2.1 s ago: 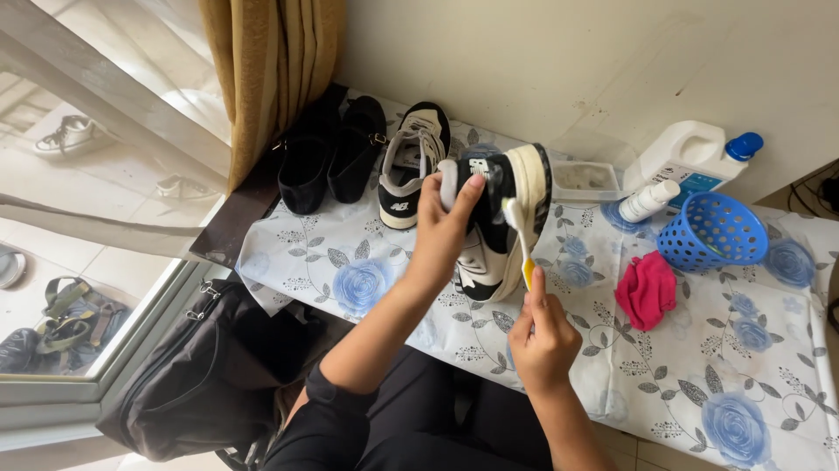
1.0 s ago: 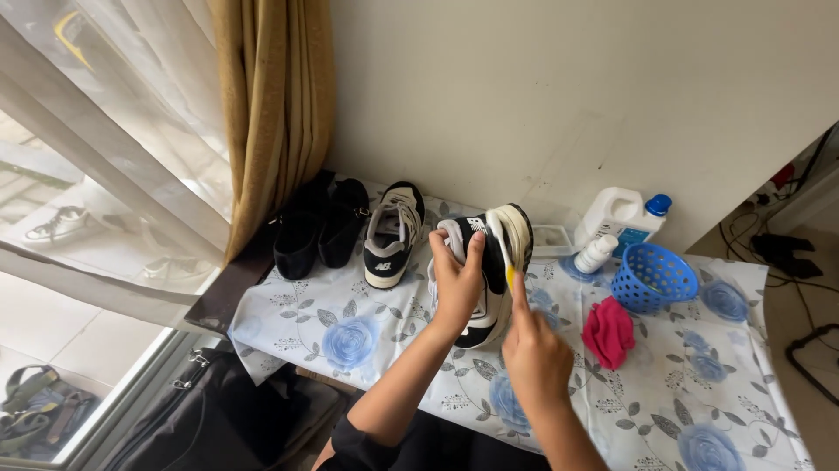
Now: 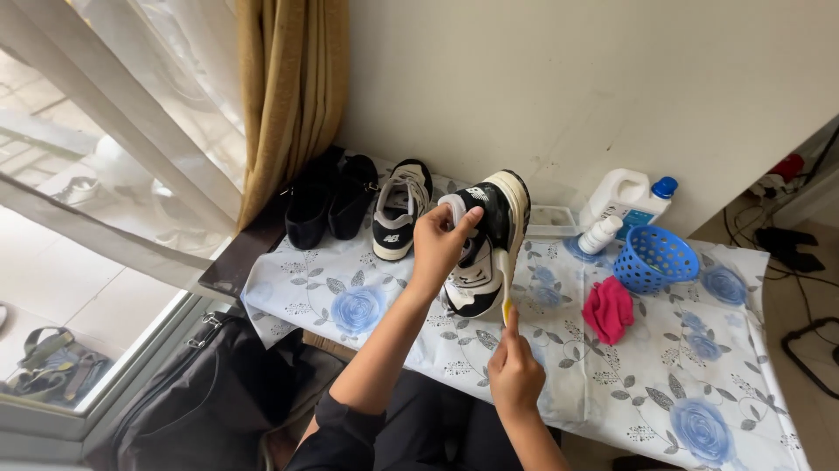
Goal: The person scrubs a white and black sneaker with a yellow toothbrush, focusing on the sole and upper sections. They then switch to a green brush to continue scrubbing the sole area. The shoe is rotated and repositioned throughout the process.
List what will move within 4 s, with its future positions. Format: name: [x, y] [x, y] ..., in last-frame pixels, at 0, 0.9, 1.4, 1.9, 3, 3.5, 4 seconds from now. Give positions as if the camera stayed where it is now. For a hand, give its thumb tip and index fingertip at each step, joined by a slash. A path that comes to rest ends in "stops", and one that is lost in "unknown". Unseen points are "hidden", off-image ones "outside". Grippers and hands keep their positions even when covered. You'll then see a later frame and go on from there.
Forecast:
white and black sneaker: [485, 243] [490, 241] [506, 254] [515, 257] [509, 251] [496, 281] [498, 277]
yellow and white toothbrush: [506, 296] [491, 279] [542, 238] [563, 264] [584, 265] [568, 280] [580, 305]
left hand: [477, 209]/[458, 232] [474, 220]/[452, 240] [488, 234]/[462, 250] [501, 239]/[485, 253] [490, 228]/[462, 245] [518, 208]/[507, 217] [541, 234]/[523, 239]
right hand: [509, 335]/[511, 312] [512, 308]/[506, 285] [563, 282]/[555, 250] [568, 304]/[567, 277] [574, 306]/[588, 286] [565, 316]/[576, 294] [579, 333]/[584, 315]

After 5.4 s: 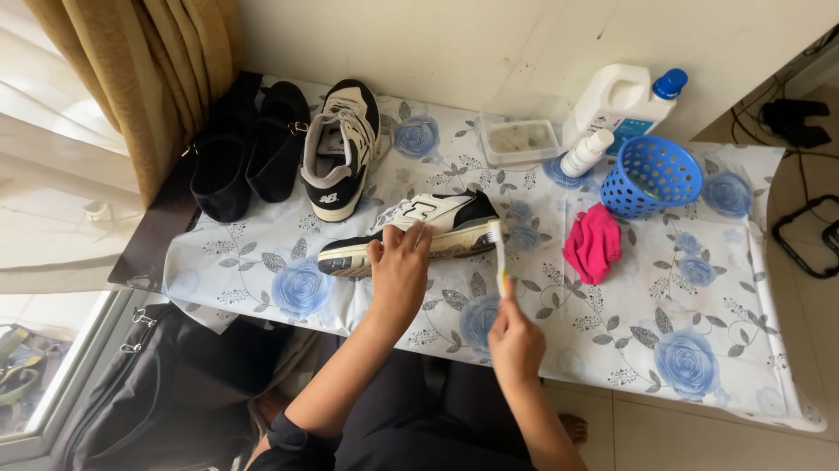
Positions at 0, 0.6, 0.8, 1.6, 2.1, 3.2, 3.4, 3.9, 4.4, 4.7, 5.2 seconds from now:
white and black sneaker: [417, 232] [411, 237] [412, 235] [413, 233] [412, 238] [409, 239] [401, 235] [404, 224] [389, 204] [410, 203] [434, 215]
yellow and white toothbrush: [501, 267] [528, 275] [524, 259] [536, 249] [525, 249] [523, 151] [514, 151] [483, 189] [528, 155] [533, 145] [526, 148]
left hand: [417, 254]/[426, 232] [472, 257]/[475, 220] [472, 244]/[483, 220] [466, 241]/[484, 220] [471, 235]/[485, 216] [347, 277]/[335, 252] [350, 257]/[336, 253] [349, 254]/[347, 263] [395, 270]/[373, 263] [417, 273]/[397, 269] [443, 293]/[430, 284]
right hand: [501, 310]/[502, 282] [524, 312]/[523, 286] [518, 300]/[517, 276] [522, 287]/[524, 265] [517, 294]/[516, 267] [547, 155]/[551, 146] [546, 151]/[551, 147] [535, 196]/[538, 178] [544, 168]/[550, 150] [536, 157]/[548, 135] [535, 154]/[549, 136]

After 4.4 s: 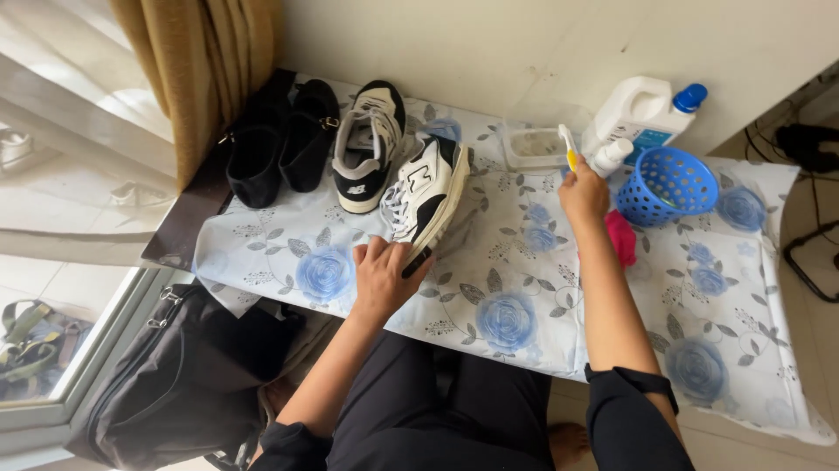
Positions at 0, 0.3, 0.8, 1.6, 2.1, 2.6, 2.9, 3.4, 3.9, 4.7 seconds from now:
white and black sneaker: [427, 196] [447, 196] [467, 210] [450, 199] [446, 199] [446, 197] [450, 211] [462, 228] [468, 224] [470, 228]
yellow and white toothbrush: [570, 153] [566, 145] [563, 148] [534, 142] stops
green scrub brush: [663, 198] [663, 198] [663, 198] [581, 162] [534, 141] [545, 123] [545, 144] [524, 243] [479, 263] [536, 228]
left hand: [429, 260]/[410, 251] [450, 264]/[431, 258] [471, 286]/[461, 276] [448, 255]/[424, 254] [444, 258]/[419, 255] [435, 261]/[418, 257] [436, 274]/[417, 269] [425, 284]/[414, 259] [433, 279]/[424, 253] [437, 281]/[427, 256]
right hand: [571, 174]/[577, 157] [564, 162]/[576, 143] [564, 159]/[578, 143] [670, 193]/[680, 193] [550, 146]/[548, 149] [552, 148]/[551, 125] [551, 159]/[549, 147] [530, 264]/[532, 245] [488, 291]/[481, 269] [540, 253]/[545, 229]

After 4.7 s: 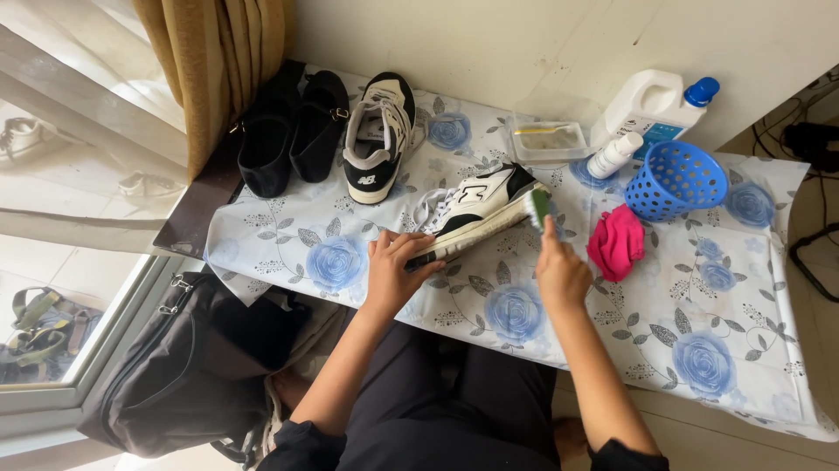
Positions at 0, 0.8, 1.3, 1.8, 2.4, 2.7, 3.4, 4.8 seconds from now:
green scrub brush: [541, 216] [511, 225] [521, 224] [544, 208] [540, 214] [491, 241] [488, 237] [443, 261]
left hand: [443, 266]/[434, 240] [442, 264]/[432, 239] [442, 263]/[432, 238] [443, 265]/[432, 240] [441, 265]/[431, 239] [438, 265]/[429, 239] [433, 266]/[427, 238] [424, 275]/[414, 251]
right hand: [546, 241]/[551, 216] [517, 253]/[516, 229] [523, 249]/[524, 227] [548, 238]/[549, 211] [543, 240]/[546, 218] [498, 266]/[497, 244] [492, 271]/[493, 238] [456, 293]/[447, 258]

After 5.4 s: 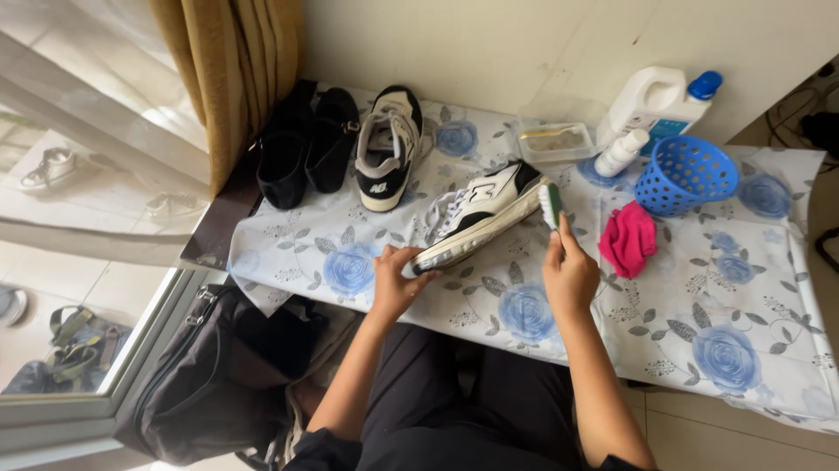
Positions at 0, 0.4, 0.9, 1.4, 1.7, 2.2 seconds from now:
white and black sneaker: [480, 216] [474, 213] [479, 208] [470, 217] [459, 207] [461, 198]
left hand: [435, 275]/[424, 255] [421, 270]/[410, 251] [426, 269]/[413, 247] [547, 228]/[553, 179] [536, 195]/[537, 185] [534, 204]/[522, 167]
right hand: [556, 238]/[560, 218] [563, 229]/[563, 206] [562, 233]/[563, 212] [571, 214]/[570, 207] stops

